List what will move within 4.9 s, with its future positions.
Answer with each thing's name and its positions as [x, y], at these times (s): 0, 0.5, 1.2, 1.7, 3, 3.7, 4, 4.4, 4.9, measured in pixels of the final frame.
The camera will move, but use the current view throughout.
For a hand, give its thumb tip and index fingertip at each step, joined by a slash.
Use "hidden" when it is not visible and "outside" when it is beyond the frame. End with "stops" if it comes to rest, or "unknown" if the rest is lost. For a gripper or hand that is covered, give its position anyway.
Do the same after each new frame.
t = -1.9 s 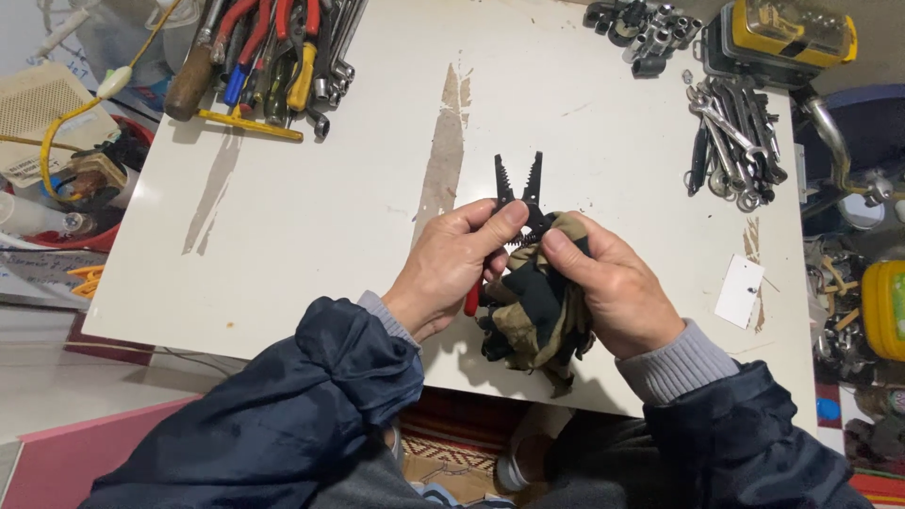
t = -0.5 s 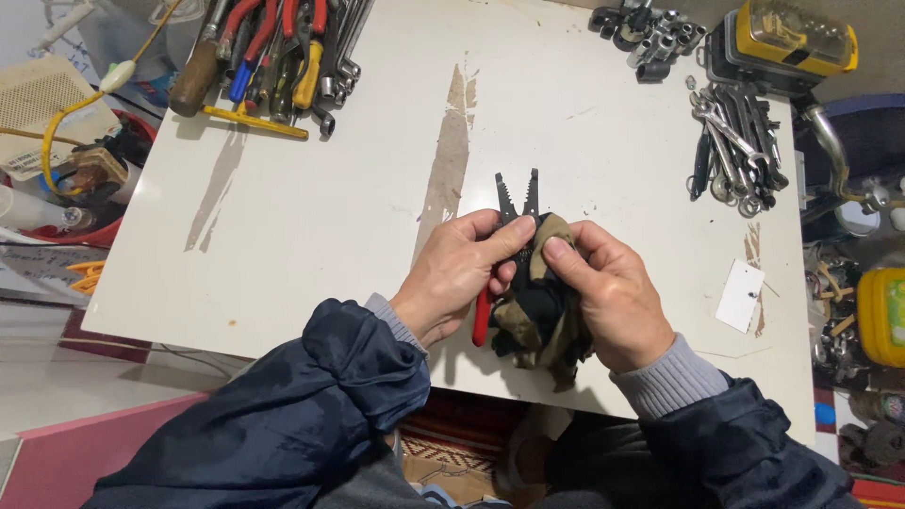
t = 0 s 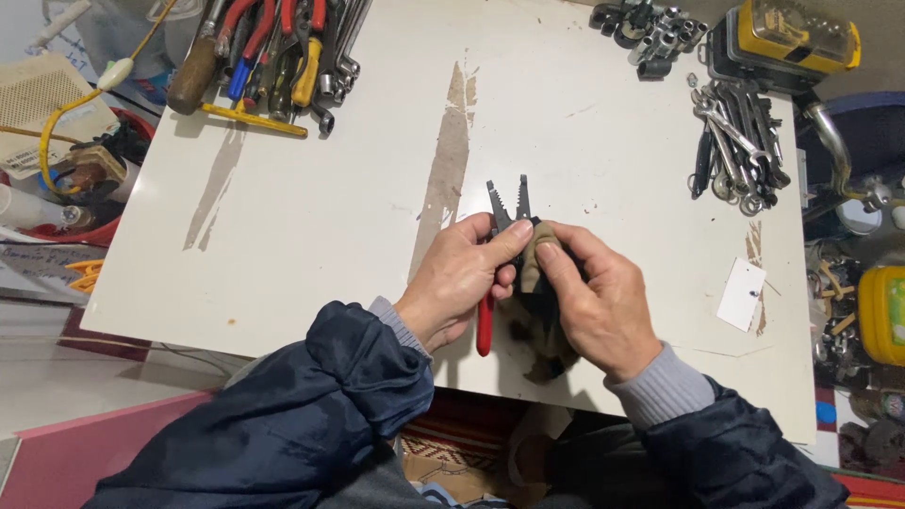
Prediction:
red-handled wire stripper: [512, 240] [511, 224] [511, 224] [517, 226] [521, 208] [518, 215] [517, 217] [508, 235] [509, 197]
khaki and black striped cloth: [537, 304] [539, 293] [537, 295] [541, 300] [538, 320] [540, 328] [539, 307] [520, 308] [523, 318]
left hand: [528, 222]/[524, 240] [519, 214]/[518, 233] [520, 212]/[524, 229] [519, 216]/[522, 232] [521, 193]/[530, 209] [521, 199]/[532, 212] [535, 205]/[523, 203] [525, 231]/[525, 263] [509, 196]/[538, 217]
right hand: [541, 247]/[526, 227] [579, 223]/[562, 214] [546, 247]/[550, 234] [573, 233]/[562, 226] [559, 243]/[548, 258] [556, 246]/[543, 264] [540, 255]/[542, 268] [508, 281]/[531, 283] [515, 271]/[519, 264]

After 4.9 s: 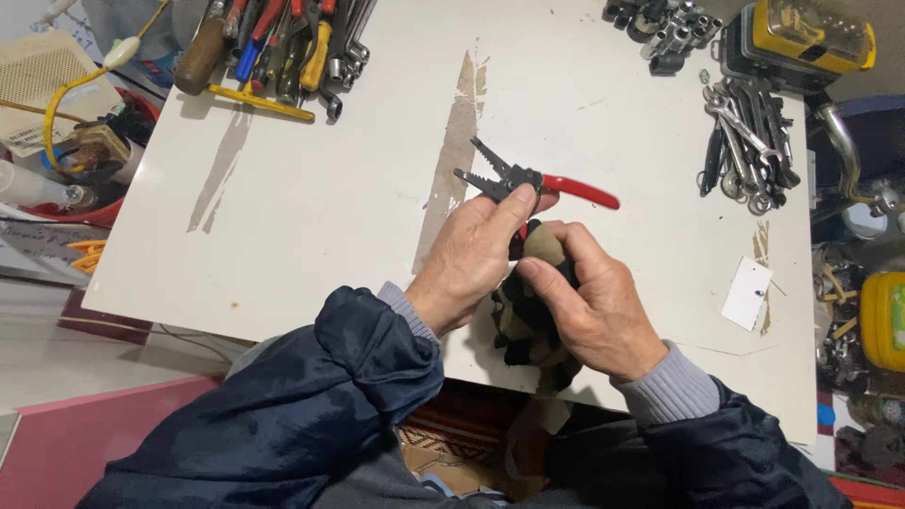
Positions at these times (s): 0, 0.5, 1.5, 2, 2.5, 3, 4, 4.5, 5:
red-handled wire stripper: [523, 185] [477, 155] [551, 198] [547, 199] [538, 185] [528, 189] [559, 206] [551, 201] [554, 194]
khaki and black striped cloth: [533, 308] [599, 266] [554, 288] [552, 296] [572, 216] [556, 217] [556, 291] stops
left hand: [524, 184]/[552, 206] [482, 153]/[496, 167] [519, 210]/[538, 247] [518, 209]/[531, 246] [511, 199]/[522, 239] [516, 204]/[519, 242] [529, 215]/[543, 247] [525, 209]/[538, 242] [527, 204]/[538, 238]
right hand: [526, 260]/[531, 253] [673, 198]/[651, 210] [579, 229]/[568, 231] [560, 235]/[566, 245] [605, 221]/[584, 253] [544, 249]/[577, 182] [592, 222]/[561, 230] [566, 222]/[561, 230] [588, 218]/[571, 236]

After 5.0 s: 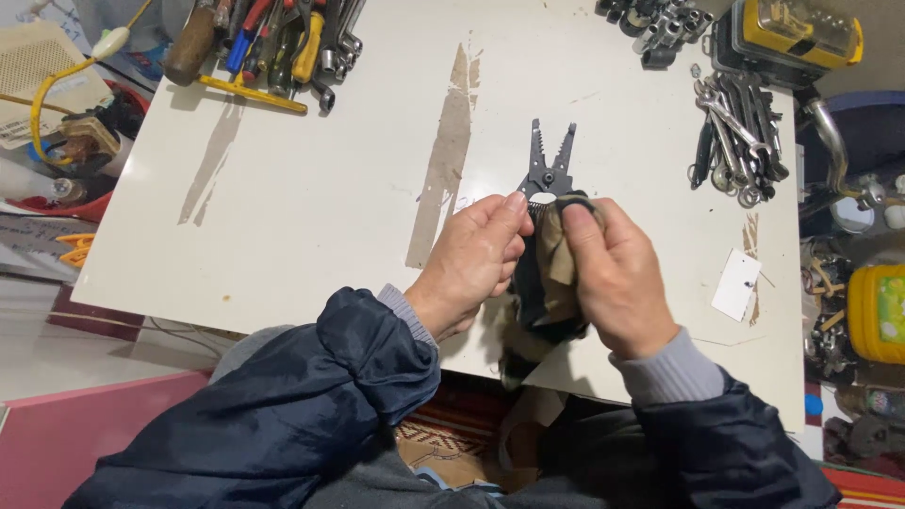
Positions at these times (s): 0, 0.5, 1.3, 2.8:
red-handled wire stripper: [547, 184] [549, 181] [518, 155] [518, 147]
left hand: [520, 194]/[531, 227] [517, 191]/[531, 227] [490, 171]/[508, 204] [488, 161]/[507, 197]
right hand: [580, 208]/[563, 226] [595, 199]/[563, 221] [580, 204]/[548, 218] [556, 221]/[551, 226]

